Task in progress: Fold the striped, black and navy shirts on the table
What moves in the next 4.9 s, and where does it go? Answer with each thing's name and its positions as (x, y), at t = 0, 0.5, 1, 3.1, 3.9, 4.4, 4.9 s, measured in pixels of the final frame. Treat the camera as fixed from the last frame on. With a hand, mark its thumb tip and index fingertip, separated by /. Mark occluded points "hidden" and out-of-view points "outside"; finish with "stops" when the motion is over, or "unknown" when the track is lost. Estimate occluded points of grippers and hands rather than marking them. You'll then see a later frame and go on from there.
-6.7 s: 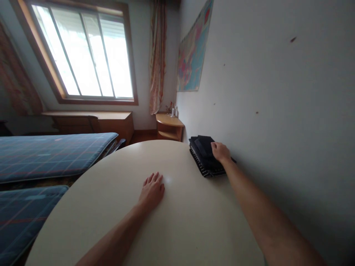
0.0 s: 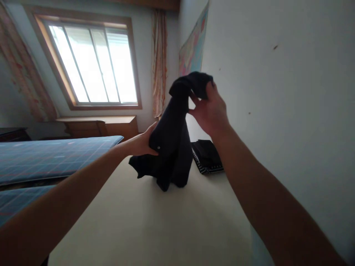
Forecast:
navy shirt: (173, 139) (167, 162) (148, 141) (153, 213) stops
black shirt: (207, 153) (207, 153) (207, 153) (175, 137) (164, 153) (166, 122) (159, 166)
left hand: (158, 153)/(161, 131) (154, 113)/(154, 109) (120, 102)/(121, 97) (173, 144)/(158, 125) (141, 125)/(141, 123) (163, 123)/(151, 113) (149, 141)/(150, 135)

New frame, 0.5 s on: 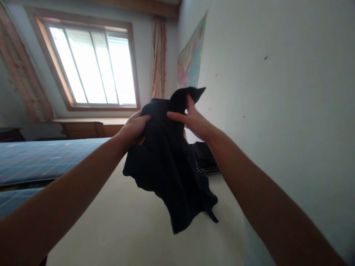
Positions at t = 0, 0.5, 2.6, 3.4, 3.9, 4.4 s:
navy shirt: (169, 159) (154, 142) (155, 206) stops
black shirt: (205, 155) (205, 155) (175, 139) (165, 153) (168, 125) (160, 166)
left hand: (155, 116)/(155, 113) (124, 106)/(125, 101) (173, 145)/(158, 127) (143, 127)/(142, 125) (164, 125)/(153, 116) (150, 142)/(151, 137)

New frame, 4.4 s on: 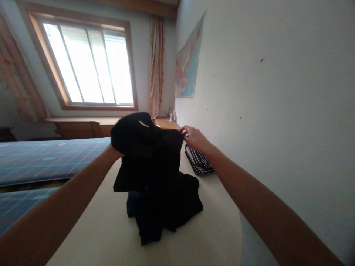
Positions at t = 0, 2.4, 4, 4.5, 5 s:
black shirt: (158, 166) (189, 213) stops
black and white striped shirt: (200, 160) (172, 149) (165, 188) stops
dark gray shirt: hidden (207, 161) (201, 150) (186, 142) (169, 123)
left hand: (148, 142)/(149, 137) (158, 138)/(157, 119) (170, 165)/(172, 160) (178, 128)/(176, 131) (143, 105)/(147, 100)
right hand: (181, 136)/(178, 133) (195, 119)/(193, 115) (216, 135)/(214, 134) (190, 106)/(186, 107) (181, 151)/(181, 154)

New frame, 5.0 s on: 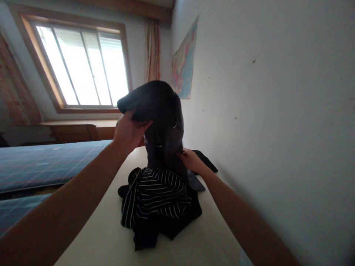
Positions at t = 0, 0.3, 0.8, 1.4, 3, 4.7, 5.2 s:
black shirt: (183, 219) (183, 219) (183, 219) (183, 219) (183, 219) (183, 219) (190, 208)
black and white striped shirt: (156, 195) (156, 195) (156, 195) (156, 195) (156, 195) (156, 195) (179, 206)
dark gray shirt: (162, 126) (176, 135) (160, 132) (156, 196) (150, 199) (150, 199) (148, 244)
black shirt: (206, 161) (206, 161) (206, 161) (197, 160) (181, 155) (152, 181) (144, 190)
left hand: (137, 107)/(140, 103) (155, 125)/(154, 117) (154, 123)/(150, 111) (169, 184)/(175, 171) (158, 123)/(156, 113) (161, 167)/(160, 158) (172, 225)/(177, 184)
right hand: (177, 153)/(177, 156) (205, 107)/(199, 104) (188, 98)/(181, 98) (197, 167)/(197, 163) (202, 143)/(199, 142) (165, 193)/(164, 169) (183, 173)/(179, 169)

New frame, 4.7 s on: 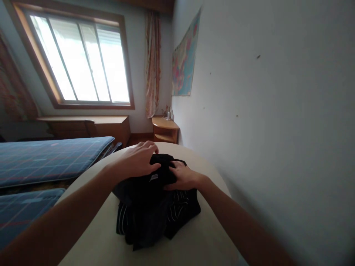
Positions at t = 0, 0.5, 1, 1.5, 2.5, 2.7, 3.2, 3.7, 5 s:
black and white striped shirt: (177, 205) (178, 204) (147, 161) (129, 154) stops
dark gray shirt: (149, 221) (147, 243) (131, 192) (114, 175) (99, 165) stops
black shirt: (151, 179) (142, 188) (112, 167) (98, 156) (102, 152) stops
left hand: (161, 165)/(159, 155) (170, 223)/(176, 182) (143, 172)/(139, 155) (129, 159)/(117, 148) (158, 183)/(159, 175) stops
right hand: (165, 191)/(163, 167) (183, 170)/(179, 166) (179, 174)/(179, 168) (177, 178)/(178, 173) (167, 181)/(169, 171) (167, 180)/(168, 171) (170, 178)/(174, 169) stops

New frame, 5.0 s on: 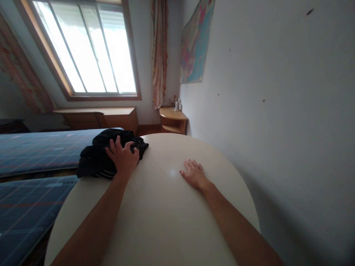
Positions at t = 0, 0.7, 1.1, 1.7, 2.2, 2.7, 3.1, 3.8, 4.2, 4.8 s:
black shirt: (108, 143) (107, 143) (148, 155) (176, 164) (174, 173) (178, 189) (180, 194) (173, 198) (176, 208) (174, 182)
left hand: (135, 148)/(132, 143) (127, 144)/(131, 138) (173, 166)/(181, 161) (178, 171)/(173, 143) (170, 177)/(166, 162) (175, 184)/(177, 167) (173, 204)/(178, 181) (166, 172)/(160, 157) (165, 201)/(172, 182) (172, 175)/(168, 170)
right hand: (181, 171)/(185, 162) (181, 171)/(185, 162) (188, 163)/(186, 163) (201, 157)/(186, 156) (188, 163)/(187, 162) (194, 158)/(193, 155) (188, 167)/(187, 161) (192, 162)/(186, 158) (194, 168)/(191, 160) (192, 168)/(194, 151)

